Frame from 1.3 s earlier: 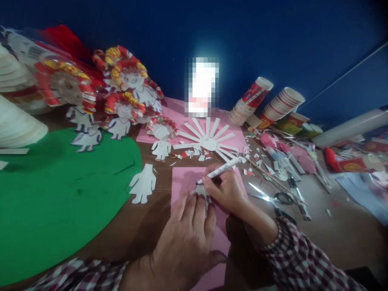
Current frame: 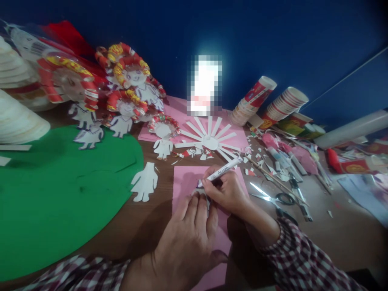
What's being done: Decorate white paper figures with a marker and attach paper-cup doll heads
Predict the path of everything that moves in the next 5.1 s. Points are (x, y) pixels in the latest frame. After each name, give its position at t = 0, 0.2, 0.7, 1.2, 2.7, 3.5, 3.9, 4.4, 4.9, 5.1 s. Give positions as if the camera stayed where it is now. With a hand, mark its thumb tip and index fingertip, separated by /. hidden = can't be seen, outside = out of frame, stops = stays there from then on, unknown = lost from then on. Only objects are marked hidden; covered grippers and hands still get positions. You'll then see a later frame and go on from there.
white marker pen: (219, 172) (219, 173) (219, 174) (219, 173) (219, 174) (219, 176) (225, 166) (245, 159) (255, 159) (257, 161)
white paper figure with dark outline: (201, 192) (201, 193) (201, 193) (201, 193) (200, 194) (201, 194) (202, 191) (206, 203) stops
left hand: (226, 261)/(212, 206) (226, 259)/(211, 205) (226, 257)/(212, 205) (226, 257)/(212, 205) (228, 259)/(213, 207) (228, 261)/(213, 206) (227, 250)/(213, 203) (210, 192)/(204, 181) (204, 169)/(205, 168) (198, 178)/(194, 177)
right hand: (204, 181)/(206, 186) (204, 182)/(206, 187) (204, 184)/(204, 186) (204, 182)/(205, 186) (203, 184)/(203, 186) (202, 186)/(201, 187) (214, 166)/(213, 168) (231, 157)/(227, 162) (245, 152)/(241, 164) (251, 153)/(246, 168)

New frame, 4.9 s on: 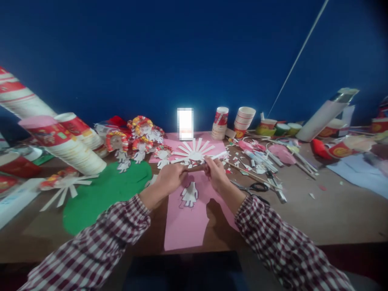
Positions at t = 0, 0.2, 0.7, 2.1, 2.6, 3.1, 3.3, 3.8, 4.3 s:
white paper figure with dark outline: (190, 194) (190, 194) (190, 194) (192, 187) (191, 188) (191, 188) (191, 188) (191, 189) (189, 186)
left hand: (186, 172)/(189, 173) (180, 177)/(180, 178) (168, 189)/(172, 187) (192, 192)/(192, 186) (188, 168)/(191, 169) (186, 169)/(193, 169) (189, 172)/(196, 174) (193, 174)/(194, 175) (183, 194)/(188, 195)
right hand: (204, 155)/(208, 164) (204, 155)/(210, 165) (202, 157)/(199, 159) (203, 158)/(207, 163) (204, 157)/(207, 162) (203, 158)/(207, 162) (204, 158)/(208, 163) (203, 158)/(206, 162) (200, 161)/(201, 162)

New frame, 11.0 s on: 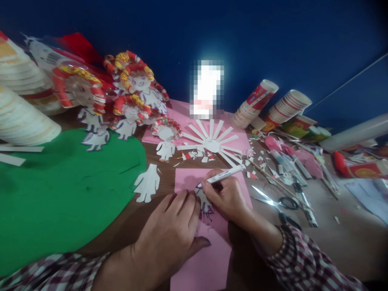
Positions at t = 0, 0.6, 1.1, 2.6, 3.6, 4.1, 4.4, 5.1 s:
white marker pen: (221, 175) (220, 177) (220, 177) (219, 178) (222, 176) (224, 174) (224, 173) (234, 165)
left hand: (210, 235)/(199, 201) (209, 236)/(197, 205) (210, 237)/(197, 205) (209, 236)/(197, 206) (210, 237)/(197, 205) (210, 236)/(199, 204) (213, 234)/(199, 202) (190, 188)/(198, 183)
right hand: (203, 182)/(205, 186) (202, 184)/(203, 186) (202, 185)/(204, 189) (202, 186)/(203, 192) (204, 185)/(206, 189) (208, 179)/(210, 184) (209, 177)/(211, 181) (222, 164)/(220, 170)

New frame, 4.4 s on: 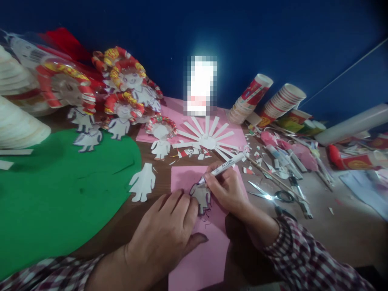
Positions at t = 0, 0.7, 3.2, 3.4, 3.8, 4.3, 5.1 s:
white marker pen: (220, 169) (230, 161) (235, 164) (236, 163) (234, 173) (227, 178) (221, 183)
left hand: (209, 230)/(195, 199) (186, 185)/(193, 181) unknown
right hand: (205, 174)/(207, 178) (217, 161)/(216, 166) (225, 164)/(223, 167) (224, 164)/(223, 167) (213, 181)/(215, 181) (206, 189)/(209, 187) (201, 195)/(201, 193)

